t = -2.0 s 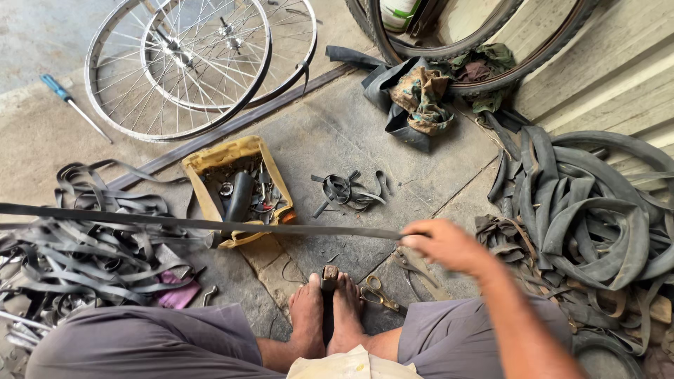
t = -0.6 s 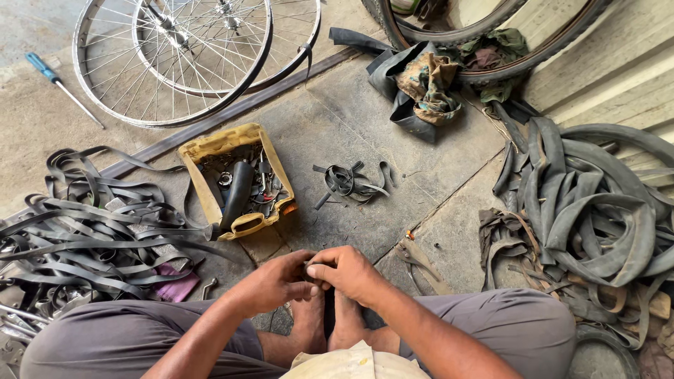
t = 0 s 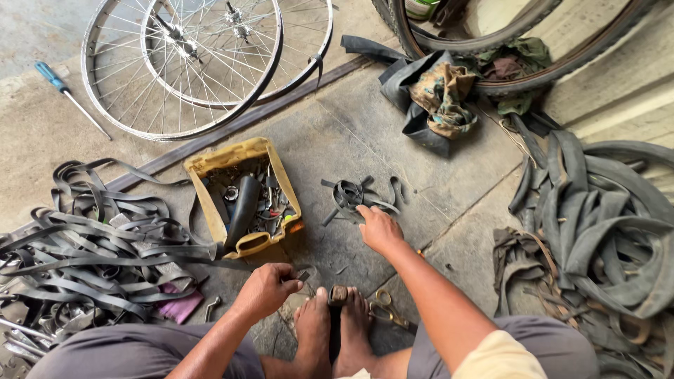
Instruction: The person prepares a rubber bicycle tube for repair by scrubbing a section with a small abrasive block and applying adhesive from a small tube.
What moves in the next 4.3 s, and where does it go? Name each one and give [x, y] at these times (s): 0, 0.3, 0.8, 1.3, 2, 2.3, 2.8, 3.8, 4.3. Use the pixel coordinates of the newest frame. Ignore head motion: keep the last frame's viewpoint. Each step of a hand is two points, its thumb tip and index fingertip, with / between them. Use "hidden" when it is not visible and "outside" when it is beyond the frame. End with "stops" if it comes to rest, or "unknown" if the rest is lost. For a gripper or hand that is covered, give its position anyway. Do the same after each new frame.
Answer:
long black rubber strip: [226, 263] [233, 257] [241, 258] [232, 263] [226, 268] [228, 268] [230, 265] [229, 282] [238, 289]
short black rubber strip: hidden hidden hidden hidden hidden hidden [357, 212] [367, 231] [381, 243]
small bunch of rubber offcuts: [358, 198] [360, 197] [384, 193] [390, 244] stops
left hand: [301, 286]/[294, 284] [299, 286]/[294, 286] [301, 289]/[297, 286] [294, 288]/[290, 284] [300, 289]/[293, 290] [300, 288]/[295, 290] [299, 289]/[293, 290] [334, 269]/[327, 274] [345, 294]/[341, 299]
right hand: [362, 227]/[361, 209] [365, 222]/[365, 214] [436, 193]/[439, 192] [471, 151]/[475, 147] [438, 186]/[442, 180] [410, 211]/[412, 207] [364, 222]/[369, 214] [374, 219]/[361, 203] [415, 208]/[406, 190]

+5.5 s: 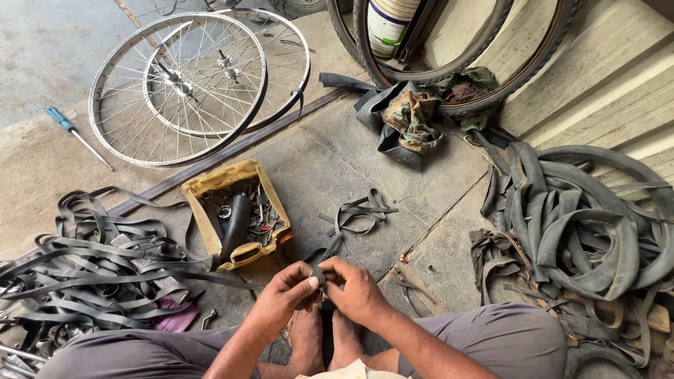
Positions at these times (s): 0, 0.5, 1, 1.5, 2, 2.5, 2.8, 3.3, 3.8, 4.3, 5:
short black rubber strip: [329, 253] [330, 247] [329, 249] [329, 248] [329, 247] [330, 246] [332, 244] [328, 255] [327, 254] [331, 247] [318, 263]
left hand: [316, 278]/[316, 284] [318, 271]/[319, 278] [317, 271]/[320, 281] [317, 270]/[316, 283] [317, 269]/[321, 274] [317, 272]/[319, 277] [319, 274]/[322, 279] [319, 276]/[320, 281] [319, 275]/[321, 281] [319, 275]/[320, 280] [289, 255]/[290, 254]
right hand: [321, 283]/[320, 270] [327, 260]/[323, 264] [324, 268]/[326, 279] [319, 271]/[318, 277] [326, 261]/[324, 267] [325, 257]/[320, 263] [319, 267]/[320, 260] [325, 254]/[327, 240] [341, 242]/[331, 241] [329, 256]/[327, 267] [317, 286]/[320, 262]

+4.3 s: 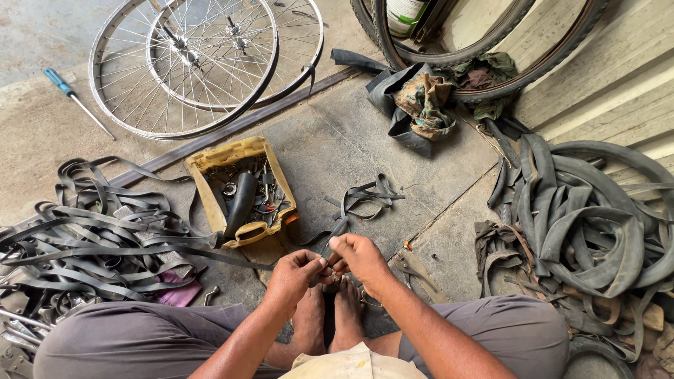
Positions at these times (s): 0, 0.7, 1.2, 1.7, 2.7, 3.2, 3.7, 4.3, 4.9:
long black rubber strip: [237, 262] [224, 256] [222, 256] [236, 263] [244, 272] [245, 274] [248, 273] [249, 272] [243, 272]
short black rubber strip: [337, 232] [322, 247] [324, 252] [345, 252] [341, 264] [336, 284] [335, 271] [332, 265] [330, 260]
sandpaper-wrapped wooden block: [331, 295] [331, 295] [365, 242] [379, 257] [365, 264] [357, 241] [352, 237] [359, 237] [351, 254]
left hand: [323, 259]/[324, 264] [294, 238]/[294, 237] [282, 227]/[286, 233] [326, 264]/[328, 266] [324, 257]/[328, 248] [333, 263]/[340, 250] [333, 266]/[337, 246] [327, 260]/[331, 236] [320, 259]/[324, 250]
right hand: [334, 241]/[331, 252] [321, 270]/[324, 247] [378, 249]/[385, 243] [387, 266]/[360, 247] [364, 254]/[354, 256] [341, 259]/[351, 237] [342, 255]/[350, 231] [347, 248]/[347, 229] [347, 256]/[358, 234]

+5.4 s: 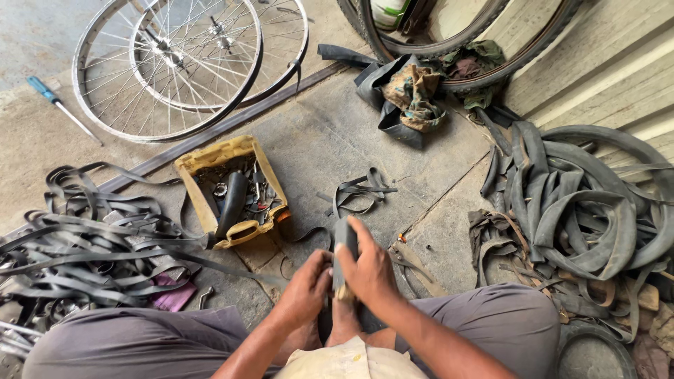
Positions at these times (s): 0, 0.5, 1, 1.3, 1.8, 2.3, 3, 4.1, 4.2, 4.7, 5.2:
short black rubber strip: [327, 263] [333, 264] [338, 265] [340, 265] [349, 269] [344, 271] hidden hidden hidden hidden hidden
sandpaper-wrapped wooden block: [344, 258] [346, 275] [346, 291] [368, 230] [371, 230] [369, 234] [351, 291] [350, 263] [360, 243] [364, 245] [367, 246]
left hand: [333, 269]/[335, 262] [335, 274]/[338, 267] [334, 272]/[337, 268] [338, 274]/[342, 267] [342, 278]/[349, 268] [341, 280]/[347, 269] [335, 272]/[341, 263] [337, 273]/[342, 268] [340, 276]/[344, 273] [345, 278]/[352, 271] [346, 280]/[354, 270]
right hand: [340, 245]/[353, 216] [342, 261]/[355, 228] [345, 275]/[356, 239] [363, 220]/[380, 194] [367, 218]/[384, 194] [366, 216]/[386, 192] [351, 275]/[361, 239] [347, 254]/[360, 224] [355, 230]/[372, 203] [360, 229]/[374, 204] [363, 234]/[376, 212]

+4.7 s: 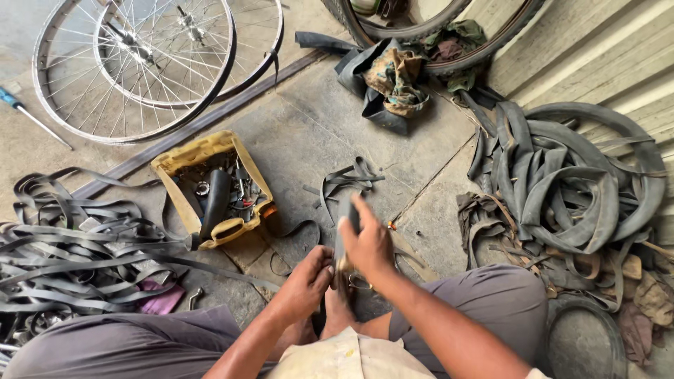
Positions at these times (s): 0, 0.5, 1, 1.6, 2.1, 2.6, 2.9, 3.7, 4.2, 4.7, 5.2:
short black rubber strip: hidden hidden [324, 276] [321, 281] [321, 263] [320, 259] [321, 262] [324, 269] [326, 261] [321, 274] [335, 270]
sandpaper-wrapped wooden block: [349, 234] [352, 235] [361, 247] [350, 240] [357, 236] [347, 257] [337, 256] [350, 252] [351, 262] [342, 272] [342, 290]
left hand: [332, 268]/[338, 261] [334, 270]/[341, 259] [321, 261]/[326, 237] [327, 258]/[329, 260] [318, 257]/[324, 253] [317, 257]/[320, 250] [324, 260]/[327, 253] [325, 261]/[329, 254] [325, 264]/[329, 257] stops
right hand: [343, 218]/[356, 193] [348, 223]/[360, 200] [350, 239]/[353, 227] [335, 246]/[342, 224] [356, 228]/[350, 216] [337, 250]/[357, 207] [328, 241]/[344, 208] [346, 238]/[362, 204] [344, 250]/[362, 213] [341, 260]/[355, 222] [339, 273]/[352, 231]

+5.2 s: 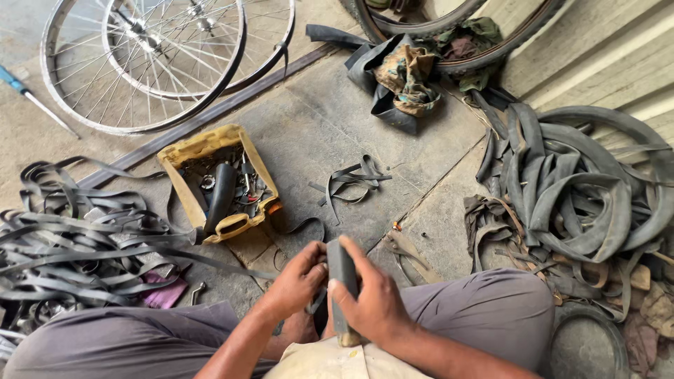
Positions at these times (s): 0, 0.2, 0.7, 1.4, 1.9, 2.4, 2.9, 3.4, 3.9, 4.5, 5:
short black rubber strip: [335, 268] [341, 267] [324, 257] [326, 255] [332, 258] [339, 262] [342, 261] [339, 270] [341, 261] [329, 257] [329, 258]
sandpaper-wrapped wooden block: [343, 290] [361, 230] [350, 252] [355, 249] [351, 230] [358, 228] [367, 222] [361, 225] [367, 221] [352, 265] [351, 273]
right hand: [341, 272]/[354, 230] [356, 215]/[374, 186] [336, 250]/[339, 221] [348, 246]/[362, 199] [346, 210]/[362, 185] [354, 210]/[372, 183] [362, 206]/[381, 179] [357, 209]/[378, 181] [362, 206]/[384, 179] [348, 246]/[365, 211] [348, 260]/[361, 219]

